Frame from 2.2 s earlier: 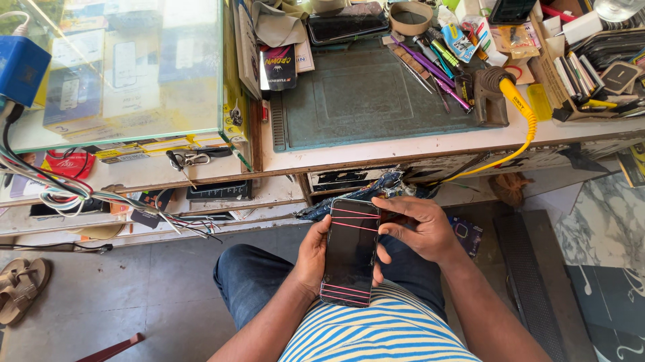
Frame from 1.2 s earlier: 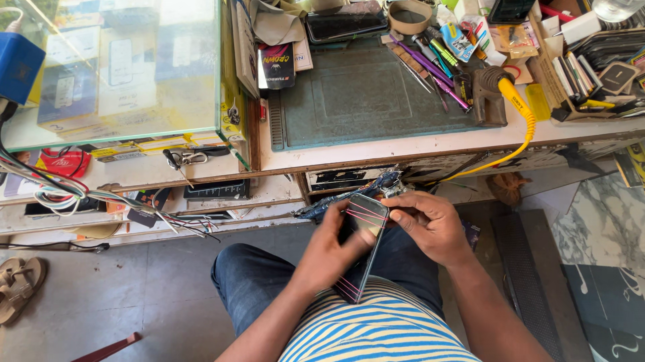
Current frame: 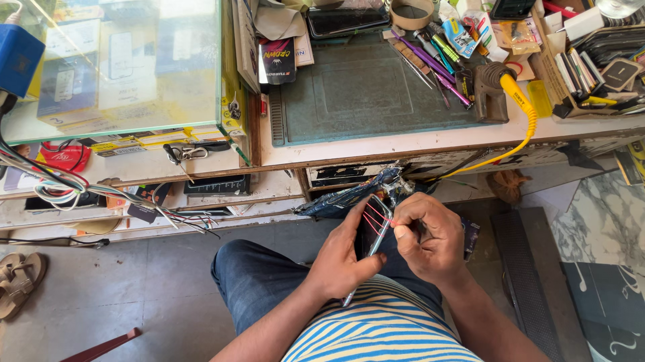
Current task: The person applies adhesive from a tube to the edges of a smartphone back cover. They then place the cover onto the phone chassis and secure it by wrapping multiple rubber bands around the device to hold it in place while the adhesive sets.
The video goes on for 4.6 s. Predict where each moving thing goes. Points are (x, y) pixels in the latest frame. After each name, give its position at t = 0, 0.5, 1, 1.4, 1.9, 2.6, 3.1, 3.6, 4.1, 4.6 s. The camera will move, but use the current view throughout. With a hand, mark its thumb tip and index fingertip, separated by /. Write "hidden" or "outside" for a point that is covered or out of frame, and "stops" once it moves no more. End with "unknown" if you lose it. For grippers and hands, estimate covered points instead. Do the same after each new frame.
smartphone wrapped with pink rubber bands: (370, 241) (365, 242) (363, 238) (363, 238) (362, 235) (384, 258) stops
left hand: (380, 259)/(370, 196) (380, 257)/(357, 196) (381, 253)/(346, 190) (382, 251)/(344, 190) (380, 247)/(341, 186) (354, 212)/(368, 201) (350, 232)/(362, 192) (348, 232)/(362, 196) (349, 226)/(363, 198) (353, 235)/(364, 197)
right hand: (395, 226)/(399, 225) (391, 225)/(397, 221) (385, 238)/(391, 225) (387, 234)/(390, 225) (382, 234)/(389, 216) (392, 223)/(387, 193) (394, 223)/(389, 193) (394, 224)/(391, 192) (397, 223)/(394, 192) (400, 224)/(397, 193)

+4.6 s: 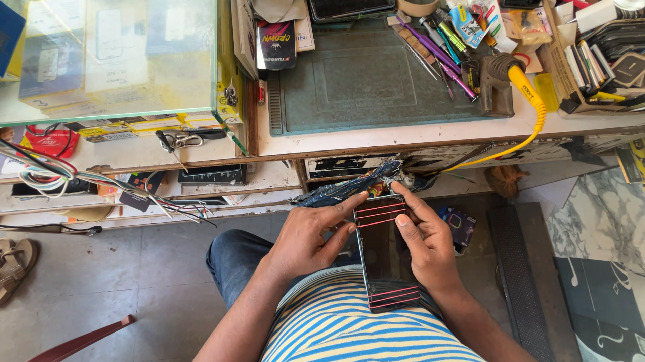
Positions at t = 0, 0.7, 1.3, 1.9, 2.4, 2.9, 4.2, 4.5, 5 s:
smartphone wrapped with pink rubber bands: (386, 253) (386, 249) (385, 218) (373, 218) (359, 245) (374, 228) (370, 228) (362, 228) (374, 196)
left hand: (352, 230)/(363, 192) (360, 222)/(362, 190) (371, 244)/(373, 228) (348, 222)/(350, 221) (346, 231)/(343, 234) (337, 225)/(352, 210) (361, 231)/(369, 231) (352, 223)/(362, 218) (366, 210)/(372, 195)
right hand: (400, 219)/(396, 187) (408, 230)/(401, 186) (396, 223)/(407, 190) (409, 211)/(407, 194) (369, 273)/(361, 211) (381, 261)/(385, 201) (360, 270)/(380, 204) (403, 247)/(408, 212) (373, 233)/(384, 177)

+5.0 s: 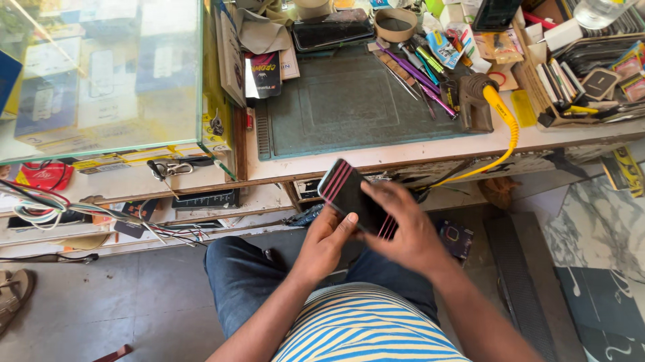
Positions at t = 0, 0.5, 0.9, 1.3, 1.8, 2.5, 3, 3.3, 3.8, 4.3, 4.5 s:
smartphone wrapped with pink rubber bands: (360, 201) (353, 110) (350, 113) (356, 157) stops
left hand: (352, 215)/(358, 200) (334, 232)/(341, 215) (338, 259)/(336, 247) (337, 223)/(334, 210) (342, 249)/(335, 249) (357, 207)/(350, 205) (287, 207)/(285, 198) (260, 268)/(258, 256) outside outside outside/(257, 360)
right hand: (359, 236)/(365, 182) (361, 137)/(360, 101) (357, 140)/(363, 116) (421, 211)/(421, 205) (438, 211)/(438, 210) (450, 201)/(451, 195) (448, 186)/(449, 183) (342, 206)/(339, 200) outside outside (289, 331)/(281, 331)

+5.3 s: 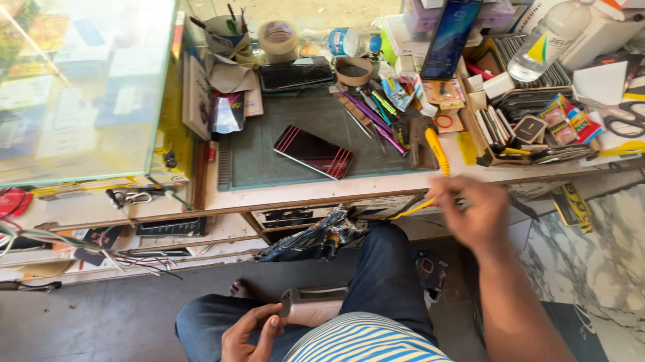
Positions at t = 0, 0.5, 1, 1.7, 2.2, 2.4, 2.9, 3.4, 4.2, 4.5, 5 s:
left hand: (276, 316)/(277, 305) (290, 310)/(290, 300) (298, 307)/(295, 308) (288, 310)/(287, 318) (301, 277)/(294, 274) (320, 231)/(315, 223) (342, 175)/(323, 123) (342, 177)/(321, 130) (344, 180)/(318, 133) (343, 180)/(318, 132) (339, 178)/(319, 131)
right hand: (437, 184)/(435, 185) (475, 178)/(481, 174) (497, 167)/(498, 170) (477, 165)/(481, 166) (478, 154)/(468, 156) (467, 150)/(461, 152) (484, 151)/(476, 157) (460, 102)/(468, 91) (446, 95)/(462, 57) (440, 80)/(477, 40) (433, 68)/(481, 40)

